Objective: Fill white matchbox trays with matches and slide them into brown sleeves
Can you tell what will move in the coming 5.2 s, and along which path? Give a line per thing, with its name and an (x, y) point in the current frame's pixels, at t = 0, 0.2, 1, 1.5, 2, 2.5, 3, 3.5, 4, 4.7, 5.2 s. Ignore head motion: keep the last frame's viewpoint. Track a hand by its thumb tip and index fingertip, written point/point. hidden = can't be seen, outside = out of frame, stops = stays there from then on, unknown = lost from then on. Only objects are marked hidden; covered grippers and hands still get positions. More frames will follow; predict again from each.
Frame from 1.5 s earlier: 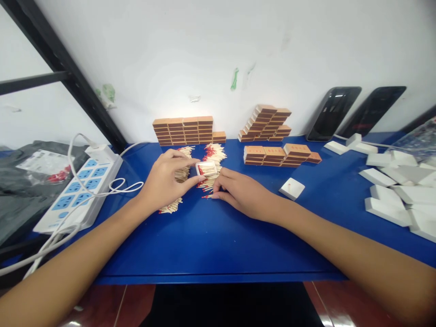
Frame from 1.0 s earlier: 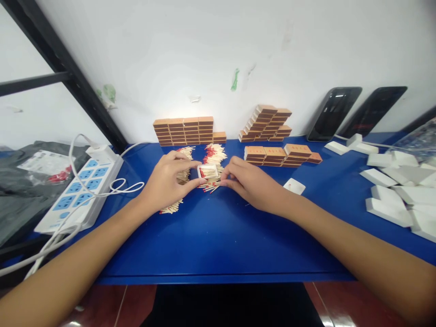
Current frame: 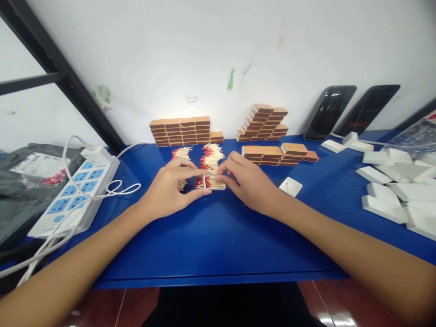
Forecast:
white matchbox tray: (214, 183) (214, 183) (203, 166) (204, 166) (204, 166) (204, 167) (204, 168) (204, 169) (214, 181) (204, 168) (204, 168)
left hand: (211, 192)/(211, 173) (211, 192)/(211, 173) (201, 175)/(196, 161) (201, 175)/(197, 161) (200, 175)/(197, 161) (202, 177)/(197, 162) (200, 177)/(197, 162) (200, 178)/(197, 162) (210, 190)/(210, 172) (201, 177)/(197, 161) (201, 177)/(198, 162)
right hand: (218, 176)/(220, 178) (216, 177)/(219, 178) (217, 190)/(215, 193) (213, 191)/(211, 190) (219, 193)/(221, 191) (235, 186)/(237, 191) (220, 193)/(223, 194) (220, 186)/(222, 190) (220, 177)/(221, 176) (223, 186)/(226, 186) (214, 191)/(219, 192)

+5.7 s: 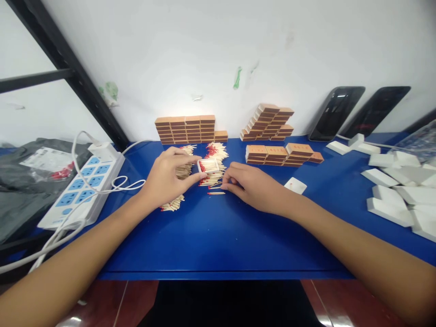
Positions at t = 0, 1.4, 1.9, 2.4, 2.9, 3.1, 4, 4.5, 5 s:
white matchbox tray: (208, 166) (217, 177) (207, 166) (207, 165) (207, 165) (207, 164) (210, 168) (215, 175) (215, 178)
left hand: (205, 175)/(202, 160) (213, 186)/(212, 168) (204, 174)/(201, 159) (204, 173)/(201, 159) (204, 173)/(201, 159) (204, 173)/(201, 159) (205, 177)/(203, 162) (211, 186)/(210, 167) (212, 188)/(211, 168)
right hand: (224, 184)/(227, 189) (223, 171)/(224, 171) (220, 185)/(219, 187) (220, 185)/(220, 185) (210, 190)/(210, 189) (211, 188)/(210, 190) (218, 178)/(219, 181) (222, 172)/(222, 174) (223, 173)/(223, 173)

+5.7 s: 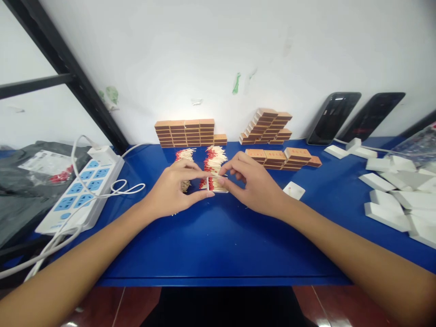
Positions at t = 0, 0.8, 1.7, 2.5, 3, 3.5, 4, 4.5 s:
white matchbox tray: (217, 184) (218, 187) (223, 202) (223, 204) (222, 202) (215, 181) (217, 183) hidden
brown matchbox sleeve: (297, 153) (297, 153) (297, 153) (297, 153) (298, 153) (258, 166) (237, 178) (221, 197)
left hand: (214, 195)/(213, 176) (214, 195)/(214, 177) (220, 213)/(218, 196) (221, 213)/(222, 200) (218, 211)/(218, 197) (213, 191)/(208, 178) (214, 195)/(211, 177) (217, 219)/(215, 186)
right hand: (222, 180)/(221, 177) (225, 178)/(226, 181) (224, 195)/(226, 199) (305, 128)/(309, 132) (308, 156)/(304, 145) (264, 177)/(262, 161) (242, 189)/(235, 172) (229, 210)/(215, 189)

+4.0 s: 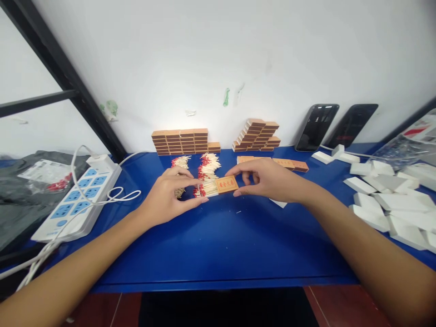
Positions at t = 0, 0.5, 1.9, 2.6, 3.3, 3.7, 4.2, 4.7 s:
brown matchbox sleeve: (227, 184) (211, 202) (299, 164) stops
white matchbox tray: (279, 203) (279, 203) (279, 203) (267, 201) (252, 193) (224, 213) (218, 213) (213, 215)
red-tipped match: hidden hidden hidden (253, 207) (253, 207) (248, 212) (243, 218) (218, 214)
left hand: (205, 200)/(203, 183) (208, 224)/(206, 192) (200, 191)/(200, 185) (199, 189)/(199, 184) (199, 190)/(200, 186) (210, 218)/(212, 191) (219, 233)/(218, 209) (221, 230)/(215, 210)
right hand: (232, 194)/(226, 179) (218, 214)/(206, 195) (288, 170)/(301, 172) (249, 199)/(250, 194) (264, 203)/(266, 203) (245, 212)/(239, 220) (248, 214)/(255, 219) (223, 214)/(229, 218)

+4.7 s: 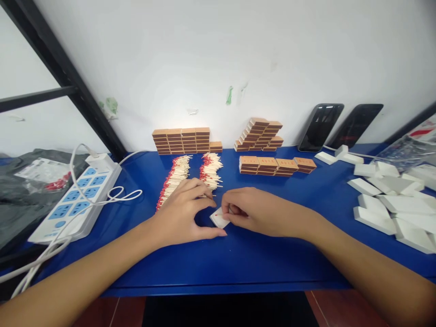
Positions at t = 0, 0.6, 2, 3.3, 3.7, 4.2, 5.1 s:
white matchbox tray: (219, 218) (196, 180) (208, 202) (206, 212) (205, 212) (205, 212) (206, 204)
left hand: (225, 231)/(217, 210) (190, 187)/(190, 178) (206, 209)/(204, 200) (200, 222)/(199, 212) (199, 222)/(197, 211) (199, 222)/(197, 212) (202, 212)/(196, 204)
right hand: (226, 215)/(232, 219) (213, 200)/(214, 204) (215, 201)/(217, 202) (213, 198)/(207, 196) (212, 199)/(208, 196) (211, 198)/(208, 197) (215, 198)/(217, 200)

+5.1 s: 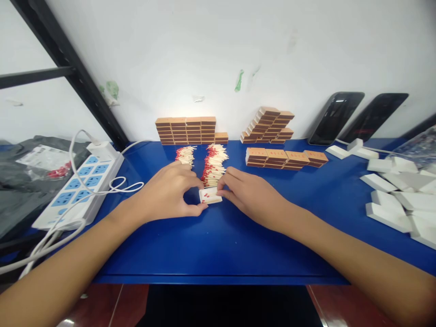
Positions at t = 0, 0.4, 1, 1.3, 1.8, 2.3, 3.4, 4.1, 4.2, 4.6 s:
white matchbox tray: (211, 196) (211, 196) (213, 203) (214, 208) (216, 212) (215, 212) (211, 206) stops
left hand: (206, 204)/(201, 195) (208, 202)/(202, 193) (209, 213)/(204, 202) (208, 216)/(205, 205) (211, 223)/(207, 210) (209, 222)/(206, 209) (205, 215)/(202, 204) stops
right hand: (221, 190)/(223, 192) (218, 193)/(220, 195) (220, 187)/(217, 187) (223, 188)/(222, 191) (218, 194)/(219, 194) (217, 194)/(216, 192) (224, 190)/(226, 192) (218, 200)/(218, 204) (218, 200)/(219, 204) (222, 193)/(224, 195)

